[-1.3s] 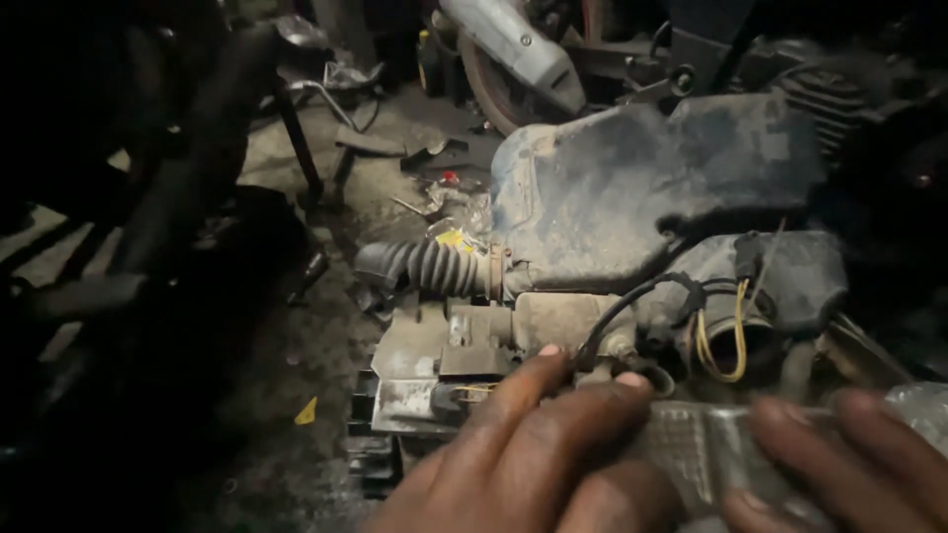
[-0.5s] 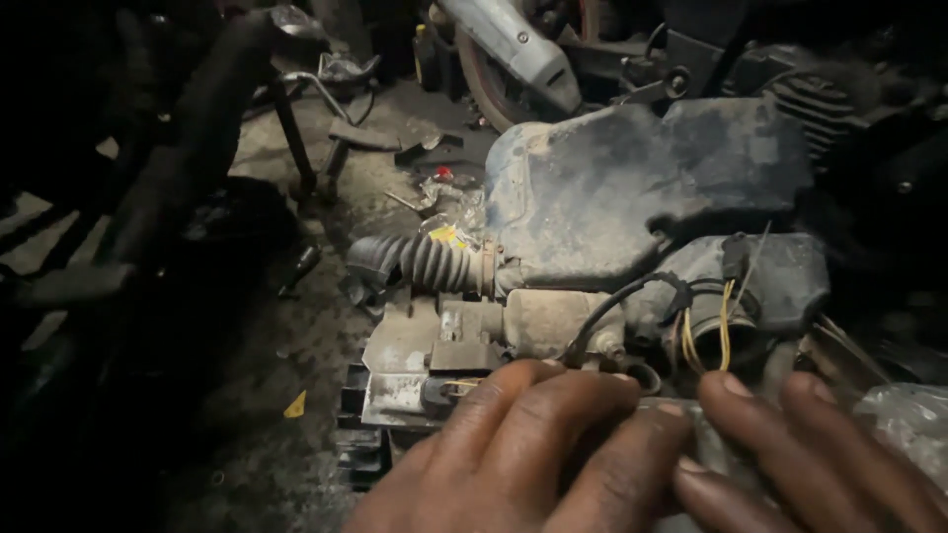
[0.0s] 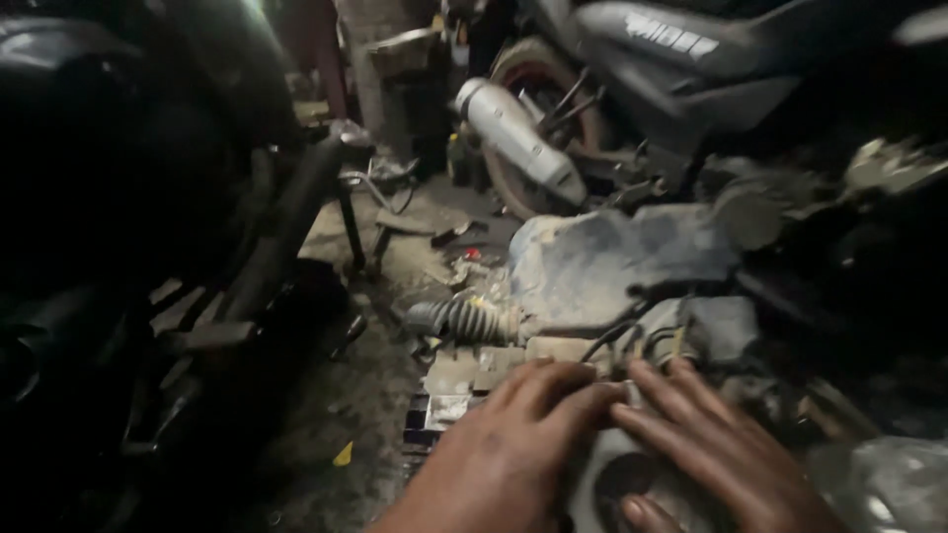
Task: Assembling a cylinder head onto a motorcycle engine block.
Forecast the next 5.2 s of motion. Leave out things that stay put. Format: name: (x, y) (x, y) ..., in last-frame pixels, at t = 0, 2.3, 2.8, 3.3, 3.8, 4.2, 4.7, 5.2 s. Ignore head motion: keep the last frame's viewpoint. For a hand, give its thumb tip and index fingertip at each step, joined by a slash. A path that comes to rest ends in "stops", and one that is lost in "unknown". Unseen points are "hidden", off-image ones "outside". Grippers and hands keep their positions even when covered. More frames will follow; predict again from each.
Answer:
metal cylinder head with gasket: (637, 481) (649, 468) (618, 479) outside outside outside (708, 530) (681, 508)
yellow-handled screwdriver: hidden hidden hidden (376, 195) outside outside outside outside
right hand: (636, 501)/(625, 412) outside/(633, 507) outside/(618, 500) outside/(704, 479) outside outside outside outside

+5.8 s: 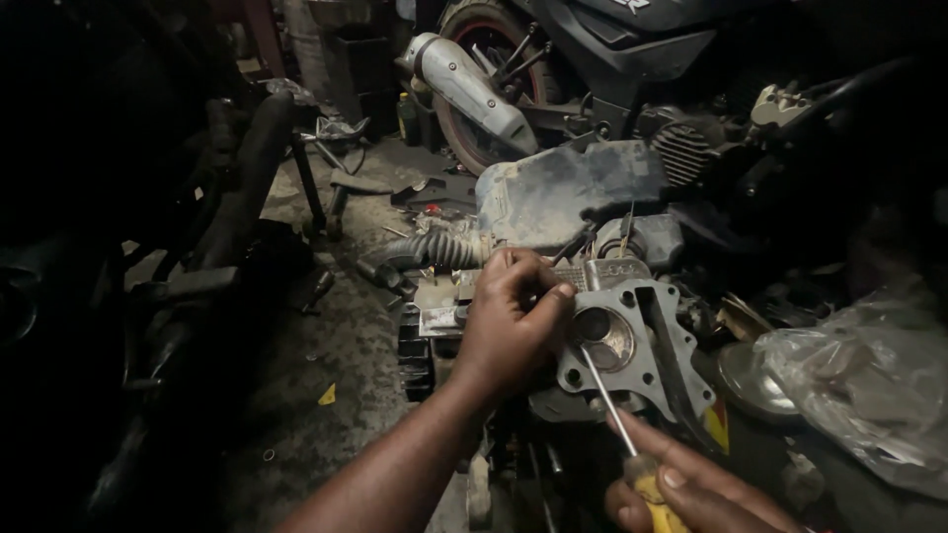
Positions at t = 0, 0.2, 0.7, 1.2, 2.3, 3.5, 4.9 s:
yellow-handled screwdriver: (634, 459) (634, 461) (659, 463) (659, 468) (658, 448) (677, 456) (663, 457)
left hand: (564, 290)/(553, 296) (570, 284)/(556, 300) (554, 272)/(539, 297) (560, 287)/(558, 294) (543, 281)/(537, 277) stops
right hand: (669, 468)/(624, 433) (667, 471)/(623, 434) (696, 485)/(639, 429) (702, 489)/(655, 452) (697, 464)/(657, 429) (708, 467)/(658, 434) (690, 469)/(648, 428)

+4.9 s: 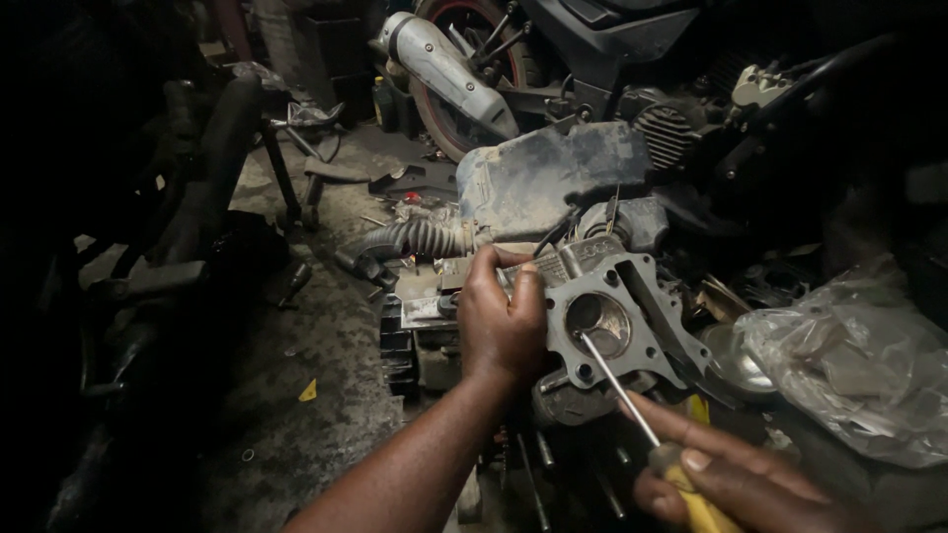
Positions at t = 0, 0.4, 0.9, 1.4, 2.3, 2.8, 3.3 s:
metal cylinder head with gasket: (616, 318) (619, 316) (621, 316) (623, 318) (611, 306) (619, 309) (617, 340)
yellow-handled screwdriver: (659, 447) (669, 450) (683, 442) (746, 398) (733, 299) (781, 316) hidden
left hand: (526, 271)/(522, 267) (529, 267)/(522, 263) (530, 271)/(525, 264) (532, 268)/(521, 265) (530, 265)/(520, 261) (534, 261)/(522, 258) (526, 284)/(499, 250)
right hand: (689, 459)/(642, 416) (698, 486)/(642, 422) (708, 461)/(675, 419) (769, 434)/(750, 378) (717, 289)/(756, 271) (734, 348)/(722, 320) (734, 451)/(749, 440)

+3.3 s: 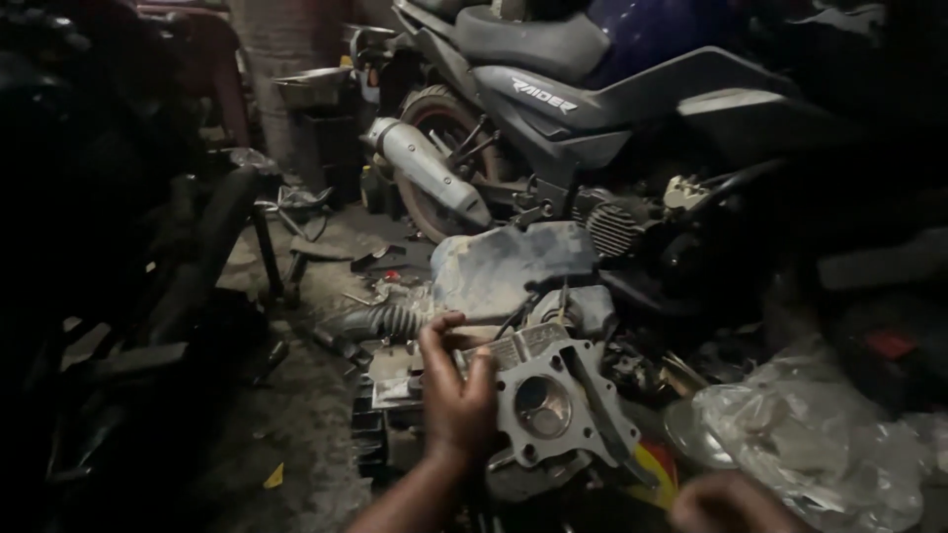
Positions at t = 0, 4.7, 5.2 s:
metal cylinder head with gasket: (558, 400) (671, 430) (702, 451)
left hand: (482, 349)/(460, 319) (554, 393)/(561, 363) (577, 414)/(551, 322)

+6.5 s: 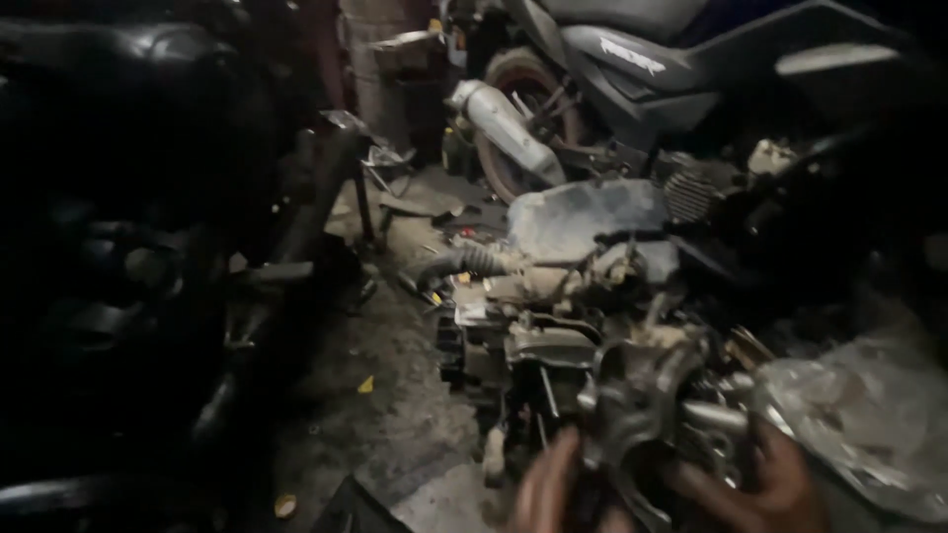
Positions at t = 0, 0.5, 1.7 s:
metal cylinder head with gasket: (664, 422) (693, 436) (575, 488)
right hand: (689, 468)/(711, 413) (711, 471)/(721, 418) (631, 437)/(668, 387)

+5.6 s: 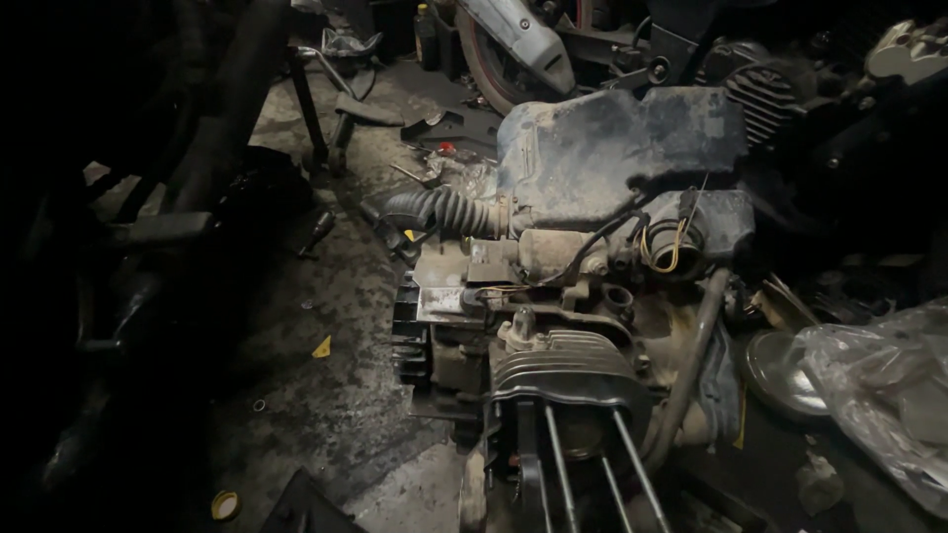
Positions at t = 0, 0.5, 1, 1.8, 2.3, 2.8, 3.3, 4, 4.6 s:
metal cylinder head with gasket: hidden hidden (609, 500) (631, 530) outside outside outside outside (671, 466)

